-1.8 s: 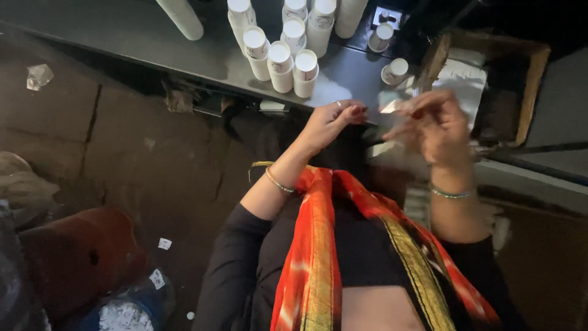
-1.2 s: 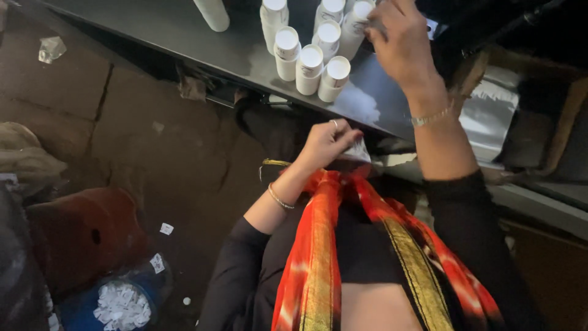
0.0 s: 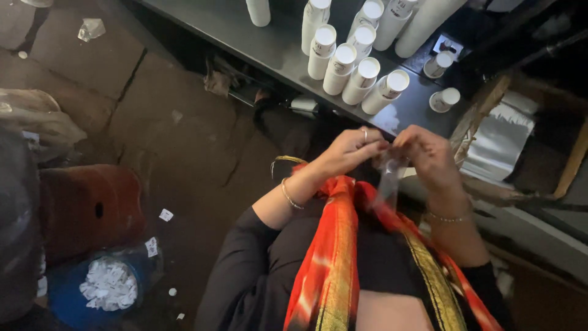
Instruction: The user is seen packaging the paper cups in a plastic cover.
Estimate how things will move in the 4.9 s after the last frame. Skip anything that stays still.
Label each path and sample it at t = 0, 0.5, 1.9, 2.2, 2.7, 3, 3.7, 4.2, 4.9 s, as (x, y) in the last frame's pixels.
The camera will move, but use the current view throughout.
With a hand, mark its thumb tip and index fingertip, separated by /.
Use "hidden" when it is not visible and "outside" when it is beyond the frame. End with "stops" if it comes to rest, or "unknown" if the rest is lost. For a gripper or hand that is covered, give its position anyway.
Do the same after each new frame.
stack of white paper cups: (384, 92) (384, 92) (396, 191) (507, 279) hidden hidden hidden hidden hidden
stack of white paper cups: (424, 26) (424, 26) (424, 26) (424, 26) (433, 47) (435, 92) (399, 109) (395, 107) (455, 78)
clear plastic sleeve: (389, 179) (392, 163) (396, 187) (505, 280) hidden hidden hidden hidden hidden
left hand: (380, 147)/(383, 148) (374, 131)/(378, 129) (402, 183)/(406, 167) (382, 152)/(383, 148) (357, 131)/(359, 125) (356, 125)/(362, 122) (384, 133)/(380, 137) (389, 133)/(388, 144) (396, 148)/(388, 149)
right hand: (402, 143)/(398, 151) (409, 116)/(407, 121) (402, 199)/(405, 186) (501, 224)/(501, 222) (437, 39)/(461, 28) (413, 115)/(427, 92) (398, 135)/(412, 114) (396, 130)/(414, 108) (434, 104)/(447, 80)

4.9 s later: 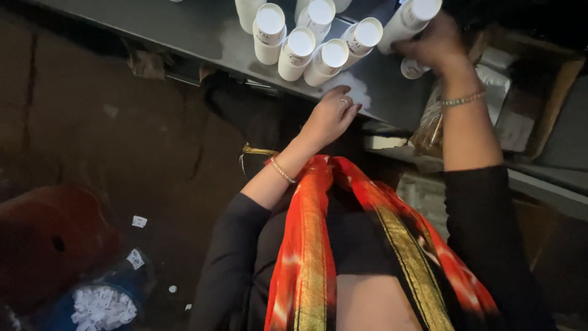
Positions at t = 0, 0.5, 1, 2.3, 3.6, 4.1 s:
stack of white paper cups: (408, 23) (352, 71) (360, 25) stops
stack of white paper cups: hidden hidden hidden (384, 42) (348, 79) (353, 61)
left hand: (356, 108)/(348, 109) (279, 84)/(283, 83) unknown
right hand: (392, 50)/(404, 19) (344, 93)/(350, 71) (372, 103)/(377, 81) (344, 73)/(360, 39) (327, 100)/(337, 75) (345, 85)/(353, 54)

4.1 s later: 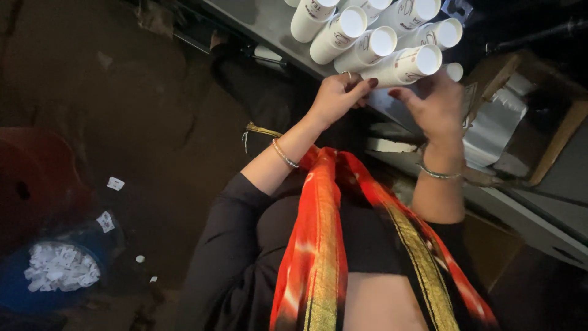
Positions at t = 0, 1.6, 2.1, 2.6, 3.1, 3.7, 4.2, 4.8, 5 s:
stack of white paper cups: (402, 67) (393, 55) stops
stack of white paper cups: hidden hidden (452, 95) (418, 79) (424, 84) (415, 75) stops
clear plastic sleeve: hidden hidden hidden hidden hidden hidden (492, 90) (479, 95) (468, 115)
left hand: (372, 83)/(368, 94) (379, 114)/(373, 122) (404, 112)/(408, 83) (370, 95)/(361, 95) (390, 101)/(380, 105) (380, 123)/(367, 127) (373, 120)/(362, 127) (380, 125)/(371, 130) (387, 115)/(382, 120)

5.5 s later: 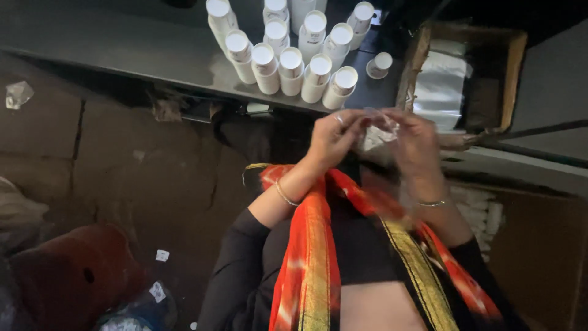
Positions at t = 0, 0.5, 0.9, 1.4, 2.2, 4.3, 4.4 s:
stack of white paper cups: (340, 88) (340, 88) (340, 88) (348, 98) (365, 172) hidden hidden
clear plastic sleeve: (381, 147) (393, 176) (365, 156) (366, 87) (364, 161) hidden hidden
left hand: (362, 125)/(368, 119) (350, 134)/(354, 136) (353, 142)/(348, 141) (330, 102)/(331, 101) (357, 153)/(362, 135) (338, 100)/(339, 98) (338, 94)/(342, 94)
right hand: (391, 130)/(383, 124) (371, 136)/(370, 143) (351, 119)/(355, 122) (350, 84)/(350, 82) (377, 109)/(382, 107) unknown

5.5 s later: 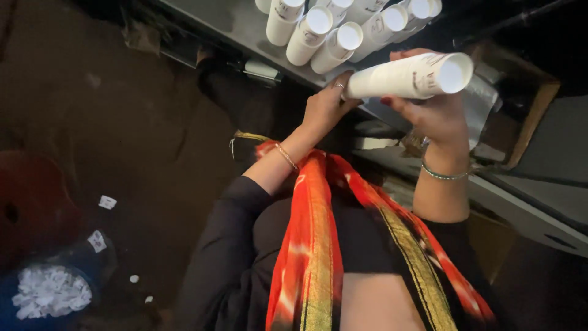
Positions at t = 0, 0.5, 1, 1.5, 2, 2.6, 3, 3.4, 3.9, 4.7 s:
stack of white paper cups: (409, 77) (402, 59) (401, 62) (391, 90) (370, 80) (365, 81) (376, 64) stops
clear plastic sleeve: hidden hidden hidden hidden hidden hidden hidden (462, 77) (430, 114) (385, 161)
left hand: (360, 102)/(351, 73) (338, 83)/(333, 85) (353, 83)/(350, 93) (337, 89)/(332, 99) (346, 89)/(341, 99) (359, 95)/(352, 104) (351, 105)/(345, 112) (357, 107)/(346, 119) (382, 105)/(383, 100) (375, 107)/(384, 93)
right hand: (387, 99)/(407, 60) (366, 79)/(390, 47) (365, 82)/(390, 59) (365, 98)/(380, 78) (354, 102)/(364, 82) (407, 69)/(424, 47) unknown

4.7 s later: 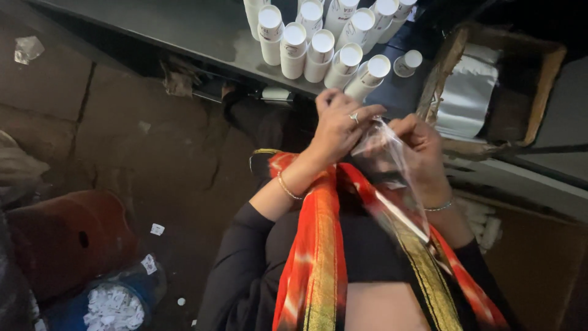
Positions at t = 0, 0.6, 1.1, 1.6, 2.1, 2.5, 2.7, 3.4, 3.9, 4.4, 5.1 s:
stack of white paper cups: (379, 23) (379, 23) (379, 23) (379, 23) (379, 23) (379, 23) (379, 23) (379, 23) (383, 30) (380, 48) (365, 80)
stack of white paper cups: (367, 78) (367, 78) (367, 109) (361, 171) (374, 177) hidden hidden hidden hidden hidden hidden
clear plastic sleeve: (390, 175) (402, 163) (382, 103) (360, 166) (374, 173) hidden hidden hidden hidden hidden hidden
clear plastic sleeve: hidden hidden hidden hidden hidden (452, 106) (460, 82) (397, 138) (371, 169) (374, 175) (372, 160)
left hand: (374, 124)/(380, 110) (385, 154)/(387, 152) (341, 114)/(342, 111) (361, 117)/(365, 111) (385, 161)/(386, 147) (365, 131)/(367, 132) (358, 132)/(360, 133) (387, 130)/(390, 120) (363, 141)/(356, 143) (361, 143)/(358, 143) (369, 136)/(380, 116)
right hand: (388, 130)/(391, 135) (376, 112)/(380, 116) (370, 102)/(373, 91) (371, 132)/(369, 129) (386, 181)/(398, 170) (463, 150)/(462, 147) (439, 100)/(446, 88) (413, 141)/(416, 139) (384, 36)/(390, 24) (387, 52)/(396, 36) (366, 147)/(364, 116)

